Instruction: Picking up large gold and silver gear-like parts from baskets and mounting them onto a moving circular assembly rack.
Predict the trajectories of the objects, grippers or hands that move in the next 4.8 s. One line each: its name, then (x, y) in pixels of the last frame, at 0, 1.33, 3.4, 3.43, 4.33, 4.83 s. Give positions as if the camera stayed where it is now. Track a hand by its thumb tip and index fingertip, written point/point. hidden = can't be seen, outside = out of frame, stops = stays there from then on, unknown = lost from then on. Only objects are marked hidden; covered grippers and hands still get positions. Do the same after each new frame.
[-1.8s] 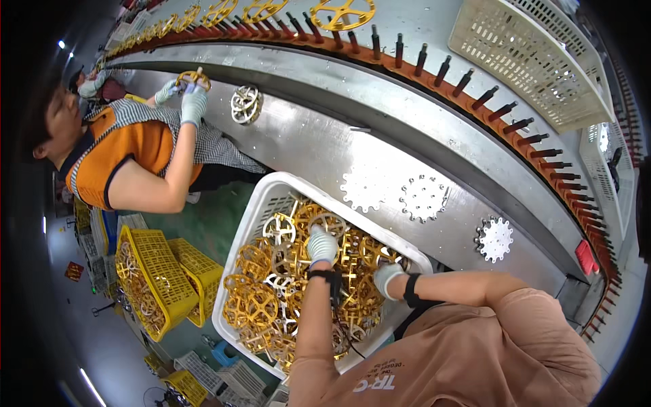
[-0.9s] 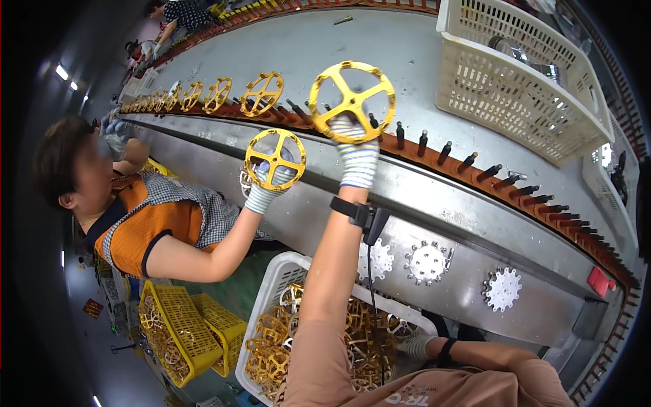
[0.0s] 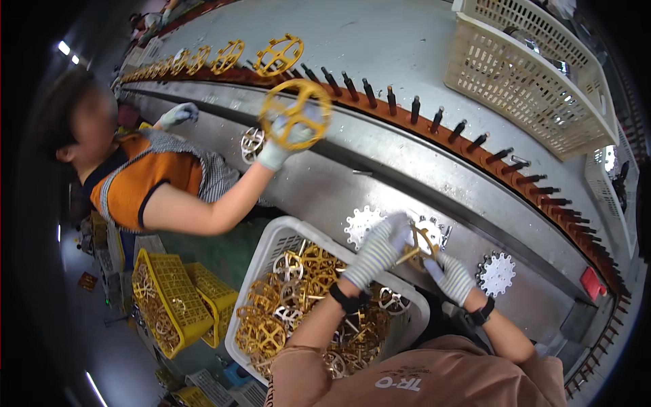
gold four-spoke gear: hidden hidden (279, 241) (281, 238) (319, 124) (303, 108)
gold four-spoke gear: hidden hidden (226, 253) (226, 251) (231, 236) (279, 190)
left hand: (402, 223)/(398, 208) (273, 367)/(265, 358) (227, 251)/(231, 248) (227, 246)/(231, 244) (275, 139)/(281, 131) (274, 191)/(279, 185)
right hand: (429, 263)/(428, 260) (274, 349)/(279, 340) (271, 241)/(277, 237) (271, 231)/(278, 229) (316, 128)/(322, 113) (292, 111)/(296, 97)

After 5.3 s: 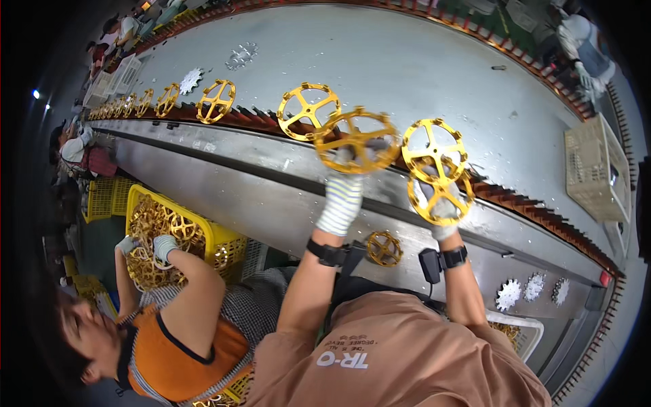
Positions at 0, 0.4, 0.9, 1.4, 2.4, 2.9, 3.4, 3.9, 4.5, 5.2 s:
gold four-spoke gear: (440, 194) (463, 167) (468, 41) (476, 135) (448, 96) (372, 85) (358, 87) (438, 113) (331, 107) (281, 108)
gold four-spoke gear: (356, 142) (344, 107) (314, 95) (277, 104) (203, 103) (203, 103) (203, 103) (203, 103) (203, 103) hidden
gold four-spoke gear: (384, 247) (384, 247) (384, 247) (384, 247) (375, 256) (371, 260) (389, 272) (390, 254) (375, 250) (392, 231)
gold four-spoke gear: hidden hidden (553, 63) (482, 140) (405, 109) (341, 106) (332, 107) (226, 101) stops
left hand: (368, 163)/(360, 145) (361, 139)/(358, 131) (335, 122)/(328, 110) (282, 111)/(281, 106) (391, 263)/(372, 247) (383, 267)/(367, 256) (383, 261)/(379, 261) (384, 263)/(386, 248) (382, 250)/(373, 246) (394, 226)/(388, 213)
right hand: (425, 187)/(431, 166) (433, 199)/(440, 177) (508, 113)/(508, 98) (497, 148)/(492, 150) (426, 94)/(416, 98) (366, 90)/(368, 101) (352, 100)/(357, 100) (409, 126)/(407, 114) (332, 129)/(328, 117) (418, 238)/(400, 209)

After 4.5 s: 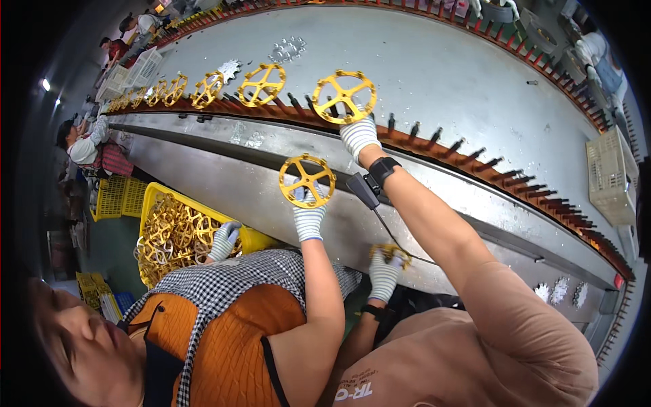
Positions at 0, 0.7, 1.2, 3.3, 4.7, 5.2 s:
gold four-spoke gear: (344, 97) (289, 93) (289, 93) hidden hidden hidden
gold four-spoke gear: (391, 254) (414, 234) (465, 123) (325, 123) hidden hidden
gold four-spoke gear: hidden hidden hidden (520, 265) (543, 268) (525, 180)
gold four-spoke gear: hidden hidden hidden (498, 228) (529, 266) (555, 252)
left hand: (397, 254)/(387, 249) (413, 228)/(405, 213) (409, 254)/(406, 235) (471, 234)/(471, 221) (501, 243)/(501, 231) (465, 151)/(460, 161)
right hand: (343, 123)/(339, 109) (439, 241)/(421, 210) (439, 132)/(435, 120) (504, 221)/(488, 216) (530, 247)/(526, 234) (537, 252)/(528, 253)

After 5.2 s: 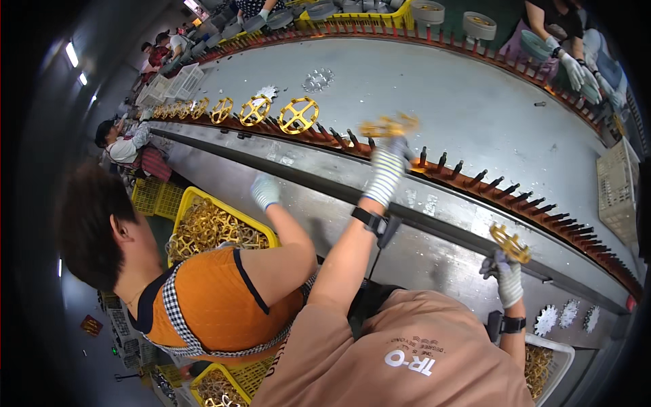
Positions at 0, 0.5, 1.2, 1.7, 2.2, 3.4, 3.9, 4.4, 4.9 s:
gold four-spoke gear: (390, 126) (349, 115) (311, 122) (311, 122) hidden hidden hidden hidden hidden
gold four-spoke gear: (510, 243) (492, 173) (399, 128) (383, 116) hidden hidden hidden hidden hidden
gold four-spoke gear: hidden hidden hidden hidden hidden (180, 285) (174, 261) (172, 241) (184, 204)
left hand: (399, 139)/(402, 152) (343, 139)/(344, 136) (401, 242)/(402, 234) (406, 339)/(407, 334) (289, 370)/(288, 366) (178, 288)/(184, 292) (176, 268)/(177, 262) (173, 246)/(176, 240) (182, 209)/(186, 208)
right hand: (497, 251)/(489, 254) (469, 197)/(470, 189) (403, 148)/(404, 141) (429, 242)/(425, 235) (435, 328)/(433, 326) (221, 285)/(225, 276) (221, 292)/(222, 280) (208, 299)/(219, 290) (206, 304)/(211, 311)

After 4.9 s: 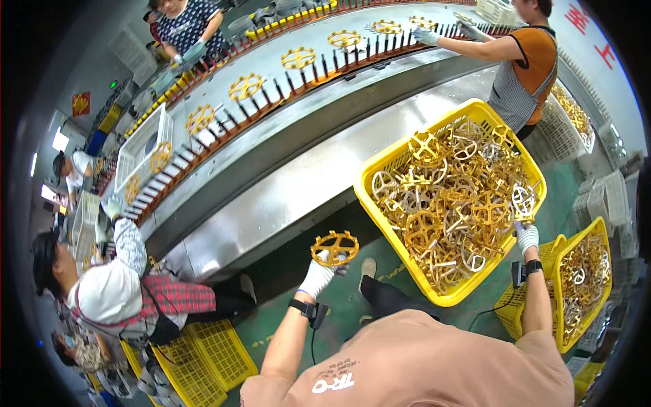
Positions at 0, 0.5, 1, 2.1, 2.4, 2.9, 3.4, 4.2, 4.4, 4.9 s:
gold four-spoke gear: (335, 248) (305, 175) (312, 178) (313, 182) (326, 176) (329, 170) (339, 172) (345, 120) (356, 112) (363, 107)
gold four-spoke gear: hidden (461, 172) (452, 117) (331, 16) (297, 30) (332, 22) (271, 47) (404, 12) (423, 47) (423, 51)
left hand: (341, 255)/(342, 251) (311, 180)/(314, 181) (320, 185)/(323, 178) (317, 183)/(318, 181) (327, 180)/(330, 180) (334, 173)/(333, 175) (345, 172)/(344, 176) (353, 123)/(352, 119) (362, 114)/(362, 113) (367, 108)/(366, 105)
right hand: (514, 226)/(517, 230) (456, 179)/(453, 178) (454, 125)/(448, 133) (329, 21)/(331, 26) (295, 34)/(296, 41) (336, 28)/(335, 27) (267, 50)/(272, 54) (407, 20)/(403, 26) (420, 55)/(419, 60) (420, 57)/(420, 60)

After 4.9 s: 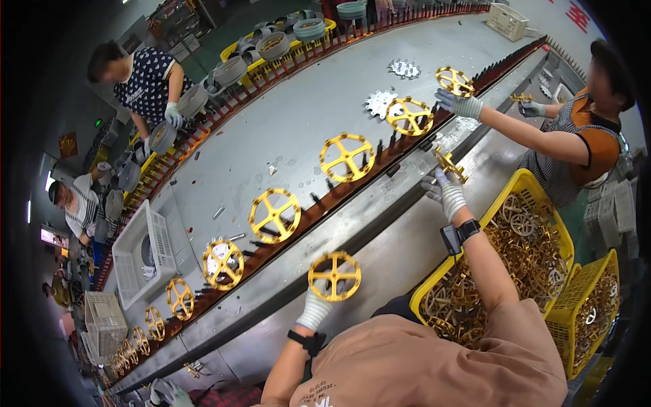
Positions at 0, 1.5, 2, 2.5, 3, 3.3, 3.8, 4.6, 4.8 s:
gold four-spoke gear: (335, 276) (337, 299) (345, 299) (355, 297) (386, 265) (385, 263) (390, 261) (356, 283) (339, 292)
gold four-spoke gear: (450, 165) (455, 185) (498, 127) (455, 85) (440, 99) stops
left hand: (340, 280)/(341, 270) (337, 307)/(340, 304) (343, 309)/(343, 309) (353, 306)/(352, 307) (378, 279)/(381, 281) (383, 274)/(384, 274) (391, 263)/(390, 261) (411, 233)/(415, 216) (411, 231)/(407, 210)
right hand: (440, 172)/(440, 172) (447, 195)/(440, 192) (479, 128)/(479, 128) (443, 94)/(443, 92) (439, 122)/(439, 118) (499, 188)/(499, 184) (488, 221)/(491, 220) (445, 199)/(433, 193) (435, 222)/(425, 204)

